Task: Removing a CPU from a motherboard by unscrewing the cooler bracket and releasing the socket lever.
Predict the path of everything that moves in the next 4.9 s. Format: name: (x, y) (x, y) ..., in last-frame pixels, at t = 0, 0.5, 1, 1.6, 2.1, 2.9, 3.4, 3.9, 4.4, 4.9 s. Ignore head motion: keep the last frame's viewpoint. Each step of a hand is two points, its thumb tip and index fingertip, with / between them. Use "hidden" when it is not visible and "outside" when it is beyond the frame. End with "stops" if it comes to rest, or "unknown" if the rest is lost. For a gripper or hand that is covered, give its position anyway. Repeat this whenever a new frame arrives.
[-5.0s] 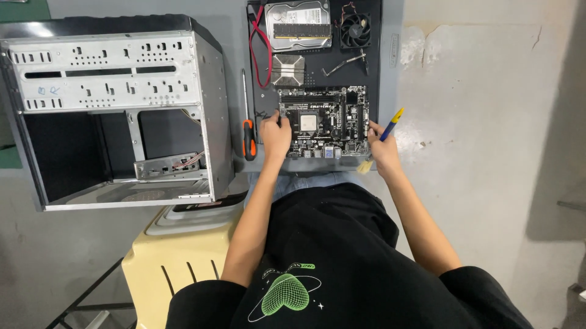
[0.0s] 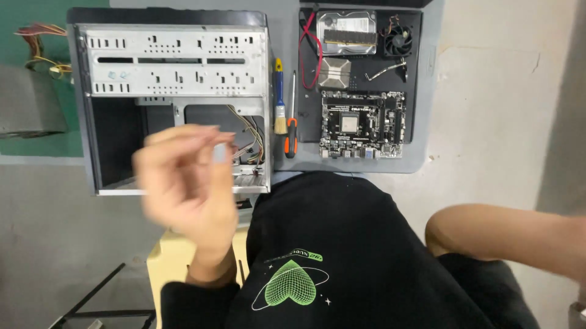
orange and black screwdriver: (292, 122) (290, 117) (320, 126) (399, 115) (389, 111) (389, 100) (385, 101) (379, 110) (378, 104) (375, 103)
left hand: (236, 158)/(206, 161) (269, 143)/(263, 131) (275, 120)/(277, 108) (340, 115)/(352, 109) (340, 113)/(347, 112) (340, 110)/(343, 112) (338, 111)/(343, 112) (341, 113)/(343, 109) (338, 113)/(337, 114) (340, 113)/(338, 115)

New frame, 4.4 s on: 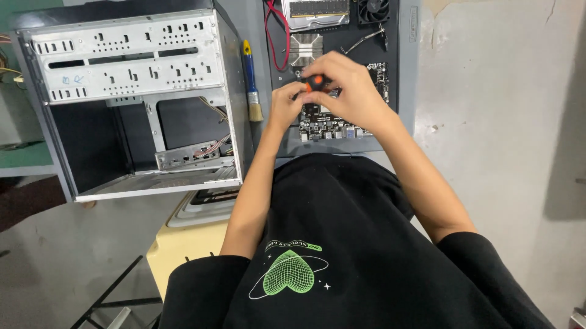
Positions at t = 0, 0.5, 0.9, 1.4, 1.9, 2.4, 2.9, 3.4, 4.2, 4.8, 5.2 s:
orange and black screwdriver: (315, 83) (312, 84) (317, 80) (318, 78) (320, 83) (316, 76) (321, 81) (318, 70) (328, 72) (328, 73) (337, 72)
left hand: (308, 92)/(307, 93) (309, 93)/(307, 95) (312, 92)/(301, 98) (311, 92)/(313, 96) (311, 94)/(309, 96) (308, 92)/(305, 95) (307, 92)/(314, 84) (307, 94)/(314, 89) (305, 100)/(314, 90) (304, 99)/(314, 89) (296, 103)/(297, 98)
right hand: (303, 97)/(305, 76) (323, 87)/(304, 82) (303, 92)/(310, 75) (296, 94)/(297, 73) (291, 93)/(301, 68) (291, 88)/(299, 68) (297, 89)/(304, 77) (306, 83)/(308, 65) (310, 84)/(313, 63) (309, 85)/(313, 64) (316, 83)/(322, 63)

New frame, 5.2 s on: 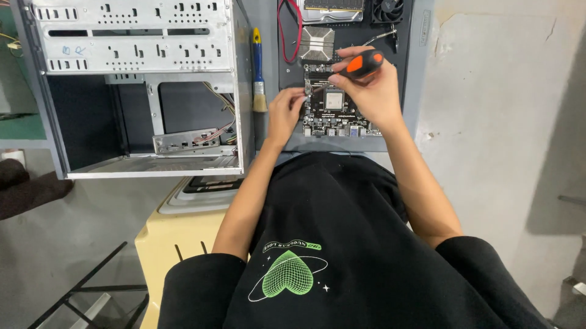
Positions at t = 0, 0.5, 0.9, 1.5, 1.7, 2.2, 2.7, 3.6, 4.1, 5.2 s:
orange and black screwdriver: (353, 68) (365, 81) (366, 87) (372, 91) (372, 92) (357, 103) (355, 100) (341, 104) (350, 95) (326, 106)
left hand: (304, 97)/(305, 92) (276, 121)/(278, 113) (282, 118)/(283, 111) (279, 119)/(280, 111) (303, 134)/(297, 125) (314, 135)/(306, 128) (315, 137)/(307, 128) (313, 126)/(304, 118) (320, 127)/(306, 94) (323, 113)/(323, 108)
right hand: (331, 77)/(339, 57) (343, 89)/(352, 71) (343, 95)/(352, 79) (351, 98)/(361, 85) (350, 97)/(363, 85) (339, 105)/(350, 99) (336, 101)/(347, 95) (320, 114)/(327, 108) (332, 103)/(338, 74) (325, 109)/(314, 83)

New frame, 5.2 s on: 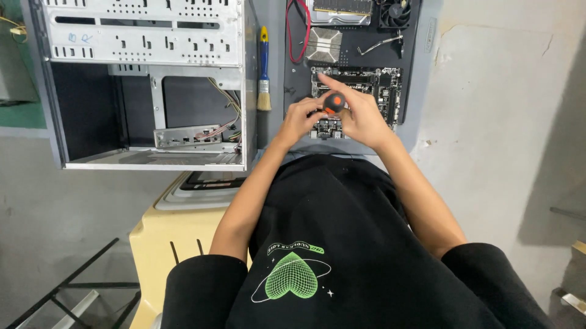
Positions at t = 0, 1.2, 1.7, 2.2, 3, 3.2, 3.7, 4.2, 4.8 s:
orange and black screwdriver: (332, 104) (338, 90) (344, 101) (335, 103) (346, 95) (352, 94) (365, 90) (377, 81) (346, 99)
left hand: (327, 113)/(327, 107) (327, 107)/(328, 102) (329, 110)/(332, 107) (323, 112)/(322, 116) (317, 118)/(323, 104) (319, 115)/(320, 108) (321, 113)/(318, 113) stops
right hand: (331, 108)/(321, 80) (332, 103)/(328, 70) (320, 111)/(325, 91) (320, 114)/(325, 105) (326, 102)/(329, 96) (332, 100)/(335, 94) (343, 94)/(348, 90) (360, 74)/(360, 81) (326, 111)/(331, 109)

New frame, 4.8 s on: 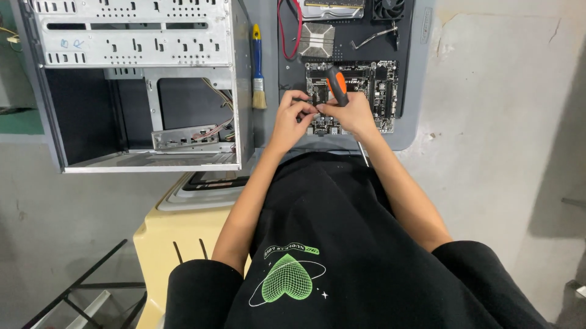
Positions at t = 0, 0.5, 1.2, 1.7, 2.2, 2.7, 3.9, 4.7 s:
orange and black screwdriver: (342, 96) (335, 98) (299, 102) (297, 100) (368, 78) (447, 81) (413, 82) (419, 78)
black plastic cooler bracket: (314, 101) (310, 101) (290, 115) stops
left hand: (314, 113)/(314, 112) (304, 109)/(303, 107) (283, 108)/(283, 105) (277, 102)/(279, 100) (285, 110)/(283, 111) (324, 130)/(306, 121) (318, 130)/(307, 125) (318, 130)/(306, 126)
right hand: (322, 108)/(327, 107) (318, 107)/(322, 107) (292, 118)/(303, 121) (293, 116)/(299, 118) (352, 74)/(347, 88) (430, 72)/(422, 78) (394, 77)/(395, 77) (397, 73)/(398, 73)

